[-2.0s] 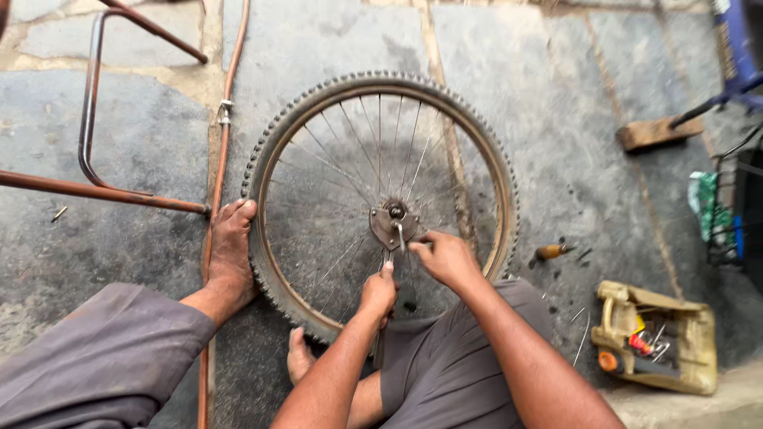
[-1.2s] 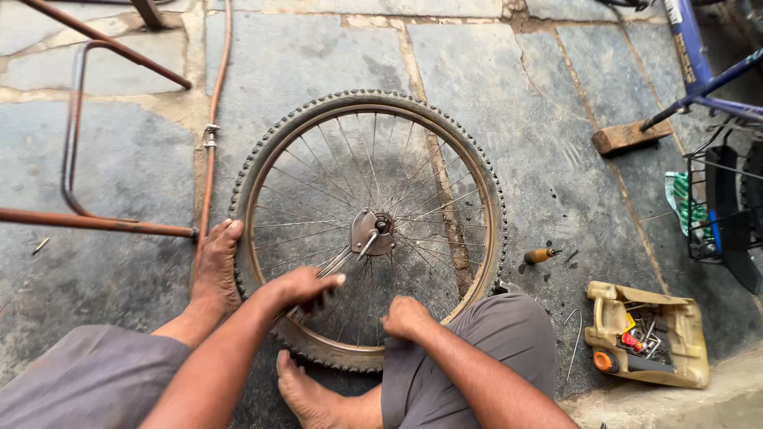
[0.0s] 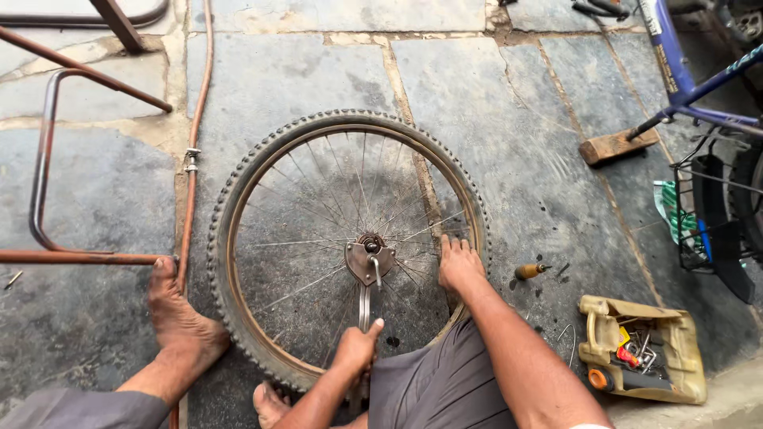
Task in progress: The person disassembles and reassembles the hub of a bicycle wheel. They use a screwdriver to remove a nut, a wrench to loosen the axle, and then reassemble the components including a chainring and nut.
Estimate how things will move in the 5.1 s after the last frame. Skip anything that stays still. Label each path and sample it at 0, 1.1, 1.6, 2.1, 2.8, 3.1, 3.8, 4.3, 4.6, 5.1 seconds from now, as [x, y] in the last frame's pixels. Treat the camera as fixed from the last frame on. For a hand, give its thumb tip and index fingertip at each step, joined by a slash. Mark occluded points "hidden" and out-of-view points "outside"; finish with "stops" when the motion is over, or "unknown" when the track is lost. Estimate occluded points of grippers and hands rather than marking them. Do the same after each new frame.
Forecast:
bicycle wheel with knobby tyre: [351, 250] [343, 232] [356, 236] [362, 232] [353, 225] [349, 217] [350, 206] [353, 198] [366, 235] [366, 235]
long-handled freewheel clamp wrench: [366, 288] [354, 290] [364, 282] [361, 268] [351, 290] [342, 297] [338, 303] [333, 297] [344, 299] [356, 282]
left hand: [381, 322]/[372, 354] [368, 316]/[362, 338] [378, 311]/[376, 332] [367, 301]/[354, 322] [355, 316]/[336, 338] [349, 323]/[334, 344] [345, 328]/[332, 348] [342, 332]/[325, 350] [352, 322]/[342, 335] [354, 296]/[348, 303]
right hand: [451, 269]/[448, 235] [419, 312]/[419, 304] [428, 279]/[435, 273] [430, 288]/[444, 262] [409, 302]/[423, 288] [403, 300]/[417, 285] [398, 299]/[413, 285] [397, 294]/[410, 279] [388, 276]/[404, 269] [394, 243]/[401, 236]

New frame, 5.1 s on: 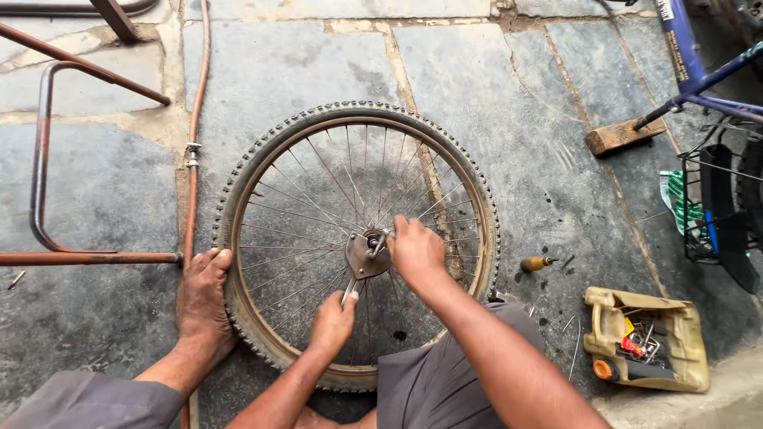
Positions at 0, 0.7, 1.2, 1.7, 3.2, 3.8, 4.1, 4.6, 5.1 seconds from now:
bicycle wheel with knobby tyre: [358, 244] [358, 244] [358, 244] [358, 244] [355, 231] [373, 237] [433, 230] [593, 344] [582, 285]
long-handled freewheel clamp wrench: [355, 281] [353, 284] [553, 318] [541, 360] hidden hidden hidden hidden hidden
rusty freewheel sprocket: [374, 240] [374, 240] [374, 240] [374, 240] [371, 224] [404, 228] [474, 216] [477, 221] [483, 208]
left hand: [353, 296]/[347, 302] [353, 296]/[349, 301] [535, 363]/[532, 356] [351, 247]/[349, 230] [243, 248]/[203, 243] [257, 227]/[241, 230] [313, 188]/[276, 181] [484, 256]/[392, 203] [464, 199]/[370, 148]
right hand: [393, 241]/[400, 232] [372, 298]/[375, 282] [547, 329]/[522, 328] [530, 356]/[529, 362] [373, 242]/[360, 218] [383, 231]/[414, 198] [457, 192]/[476, 177] [500, 199]/[490, 215] [513, 191]/[510, 197]

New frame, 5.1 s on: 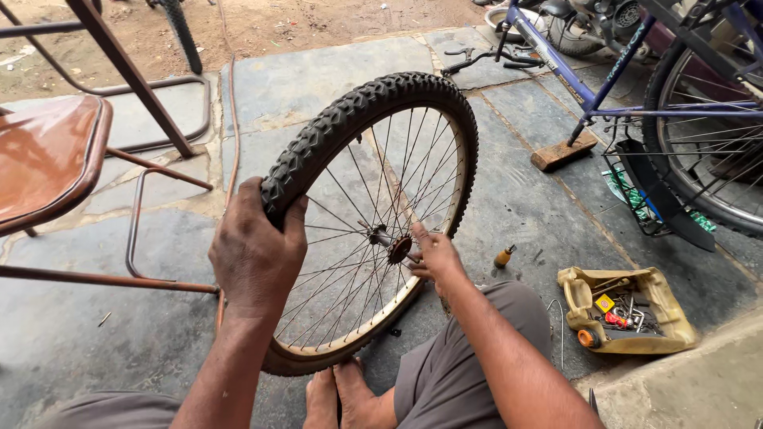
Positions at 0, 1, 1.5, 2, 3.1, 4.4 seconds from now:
right hand: [411, 231]/[421, 240] [388, 272]/[406, 241] [385, 272]/[402, 237] [389, 276]/[411, 243] stops

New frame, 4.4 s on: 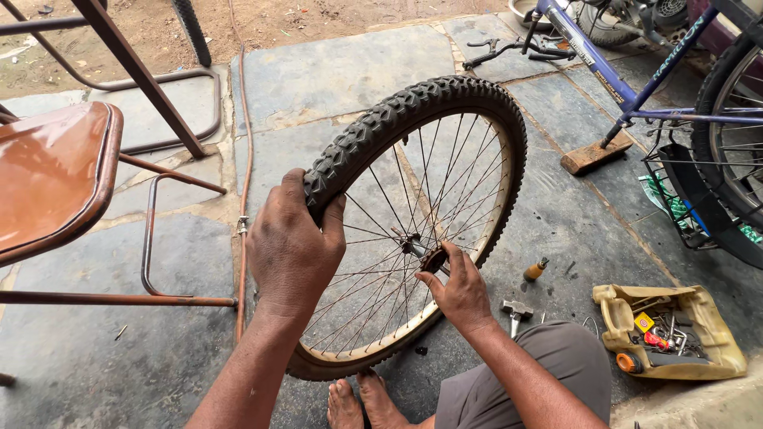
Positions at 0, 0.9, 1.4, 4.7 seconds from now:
rusty freewheel sprocket: [434, 259] [433, 263] [433, 267] [440, 283]
right hand: [417, 276]/[442, 240] [430, 256]/[449, 255] [430, 261]/[453, 260] [420, 297]/[446, 270]

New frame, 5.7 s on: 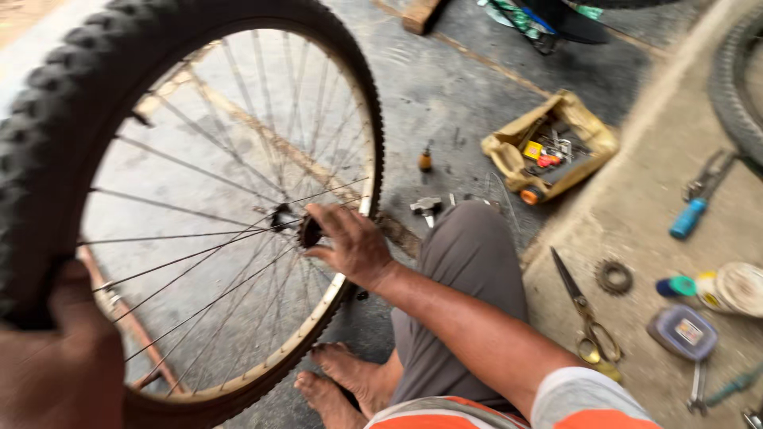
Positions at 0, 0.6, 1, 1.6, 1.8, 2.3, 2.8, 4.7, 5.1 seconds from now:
bicycle wheel with knobby tyre: [221, 212] [209, 220] [210, 220] [214, 219] [211, 217] [206, 218] [210, 217] [195, 196] [193, 196]
rusty freewheel sprocket: [310, 230] [314, 228] [311, 229] [315, 217] [313, 218] [306, 224] [310, 220] [286, 235] [287, 211]
left hand: [73, 270]/[12, 274] [78, 271]/outside [77, 274]/[7, 269] [83, 283]/[11, 285] [85, 287]/[14, 292] [77, 284]/[10, 286] [84, 280]/[4, 287] [92, 241]/[51, 237] [76, 241]/outside
right hand: [302, 257]/[307, 204] [297, 252]/[315, 199] [304, 255]/[312, 203] [297, 237]/[329, 196] [296, 236]/[327, 209] [296, 250]/[302, 202] [297, 231]/[330, 193] [279, 262]/[283, 214] [274, 225]/[300, 187]

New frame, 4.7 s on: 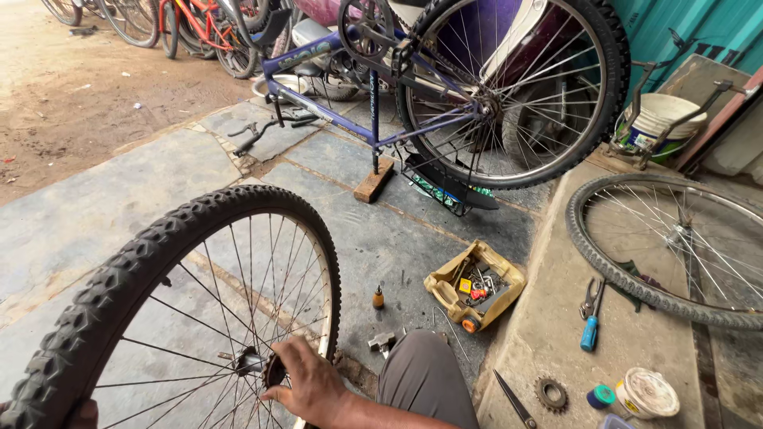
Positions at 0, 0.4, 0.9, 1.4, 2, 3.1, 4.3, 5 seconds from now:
bicycle wheel with knobby tyre: [203, 334] [209, 335] [208, 343] [202, 354] [204, 358] [167, 394] [185, 395] [167, 400]
rusty freewheel sprocket: [275, 369] [279, 345] [284, 345] [286, 346] [288, 340] [289, 329] [280, 367] [253, 363]
left hand: [105, 381]/[67, 378] [104, 381]/[24, 374] [105, 370]/[25, 368] [102, 373]/[24, 369] [106, 373]/[29, 368] [77, 384]/outside outside outside
right hand: [265, 399]/[275, 348] [266, 360]/[293, 321] [265, 371]/[286, 323] [269, 359]/[296, 323] [273, 364]/[294, 315] [270, 346]/[299, 313] [272, 396]/[276, 343] [287, 393]/[299, 347]

